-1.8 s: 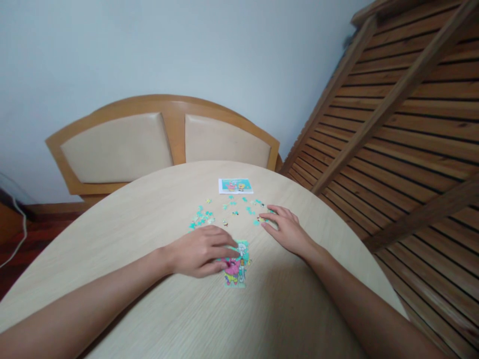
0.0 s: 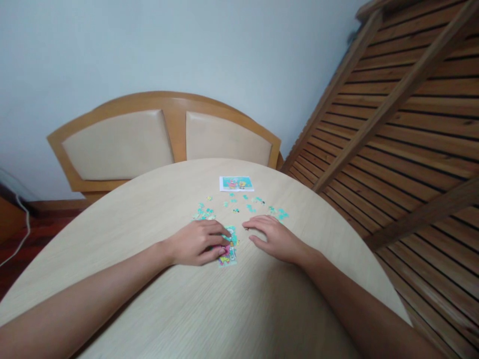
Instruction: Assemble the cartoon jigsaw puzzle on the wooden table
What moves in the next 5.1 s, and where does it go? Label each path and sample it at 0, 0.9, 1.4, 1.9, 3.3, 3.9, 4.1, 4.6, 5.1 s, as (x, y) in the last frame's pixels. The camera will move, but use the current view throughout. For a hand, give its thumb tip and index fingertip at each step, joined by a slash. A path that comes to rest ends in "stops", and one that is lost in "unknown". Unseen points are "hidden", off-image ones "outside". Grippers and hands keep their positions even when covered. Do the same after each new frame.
yellow puzzle piece: (227, 219) (227, 219) (249, 244) (247, 243) stops
yellow and brown puzzle piece: (262, 218) (262, 218) (262, 218) (262, 218) (262, 218) (262, 218) (262, 218) (262, 223) (263, 233)
left hand: (225, 251)/(231, 250) (224, 260)/(238, 249) (226, 268)/(237, 250) stops
right hand: (251, 237)/(241, 228) (253, 248)/(246, 239) (251, 248)/(252, 241) (248, 247)/(249, 239) (246, 246)/(246, 246) (272, 217)/(269, 214) (271, 220)/(268, 217) (263, 224)/(259, 222) (267, 225)/(261, 226)

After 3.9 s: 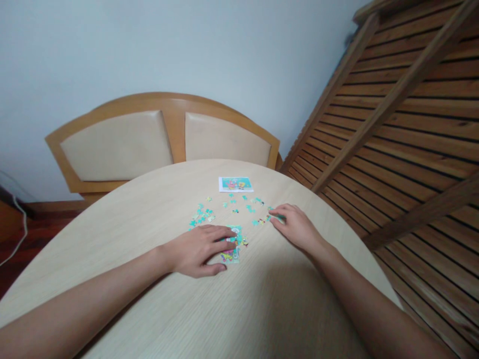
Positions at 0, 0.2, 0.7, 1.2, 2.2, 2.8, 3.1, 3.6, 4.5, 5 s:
yellow and brown puzzle piece: (261, 220) (261, 220) (261, 223) (261, 233) (252, 243) (248, 243) stops
right hand: (271, 218)/(268, 215) (270, 220)/(267, 218) (262, 225)/(258, 223) (266, 225)/(260, 227) (252, 248)/(253, 244) (248, 249)/(249, 243) (249, 249)/(250, 243) (249, 247)/(250, 242) (248, 245)/(249, 250) (278, 216)/(274, 218)

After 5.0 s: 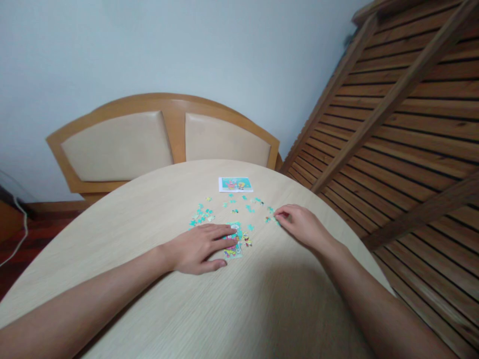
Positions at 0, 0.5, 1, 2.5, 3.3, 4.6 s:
turquoise puzzle piece: (268, 218) (267, 219) (261, 231) (260, 234) (254, 246) (243, 246)
right hand: (278, 216)/(274, 218) (271, 220)/(267, 218) (262, 233)/(269, 237) (259, 238)/(262, 231) (256, 254)/(255, 244) (240, 251)/(241, 242)

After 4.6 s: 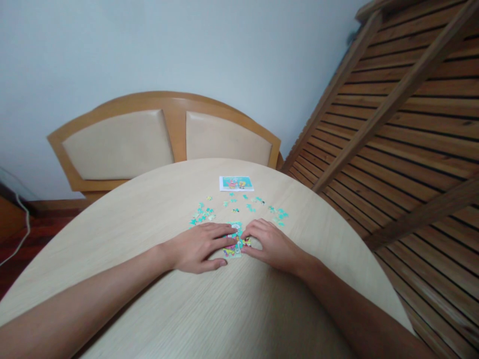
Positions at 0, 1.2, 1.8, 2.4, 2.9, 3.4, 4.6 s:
turquoise puzzle piece with black spot: (263, 202) (263, 202) (263, 202) (263, 202) (261, 207) (258, 228) (256, 249)
right hand: (240, 250)/(241, 241) (244, 248)/(244, 249) (254, 231)/(249, 228) (260, 221)/(259, 218) (260, 221)/(258, 210) (264, 228)/(255, 228) (262, 251)/(255, 245)

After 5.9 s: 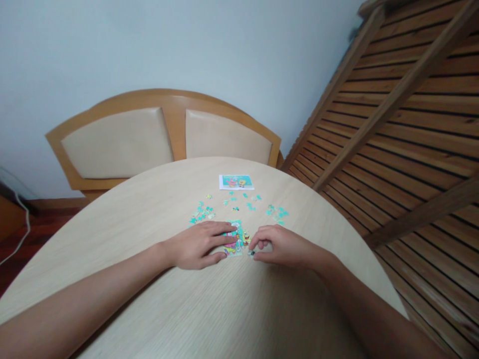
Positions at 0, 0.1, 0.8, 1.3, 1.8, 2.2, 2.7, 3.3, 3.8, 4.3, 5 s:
turquoise puzzle piece with black spot: (252, 253) (252, 253) (251, 249) (252, 247) (251, 248) (247, 251) (246, 251) (245, 250) (244, 251) (244, 246) (244, 246)
turquoise puzzle piece with dark markings: (236, 208) (236, 208) (236, 208) (236, 208) (236, 208) (236, 208) (236, 208) (236, 208) (236, 208) (235, 209) (260, 231)
right hand: (256, 257)/(250, 251) (256, 257)/(251, 254) (253, 254)/(251, 248) (256, 251)/(254, 248) (254, 252)/(252, 246) (250, 256)/(249, 250) (247, 255)/(248, 249) (245, 255)/(243, 252) (244, 253)/(239, 252) (239, 235)/(233, 215) (266, 232)/(259, 235)

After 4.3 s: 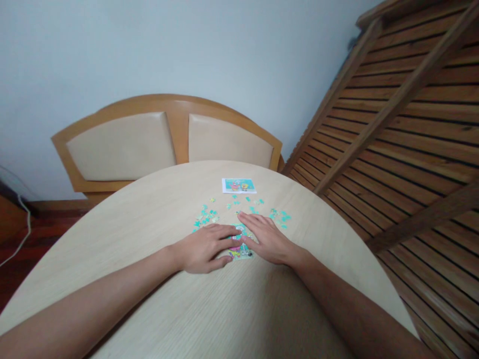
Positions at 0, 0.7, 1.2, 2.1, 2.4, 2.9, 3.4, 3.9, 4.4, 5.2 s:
turquoise puzzle piece with dark markings: (239, 212) (264, 235) (262, 242) (256, 245) (254, 247) (255, 249) (259, 241) (257, 237) (257, 237) (259, 240)
right hand: (243, 238)/(237, 218) (269, 236)/(262, 239) (266, 243)/(256, 236) (259, 252)/(248, 241) (256, 253)/(247, 244) (258, 253)/(247, 240) (263, 243)/(252, 223) stops

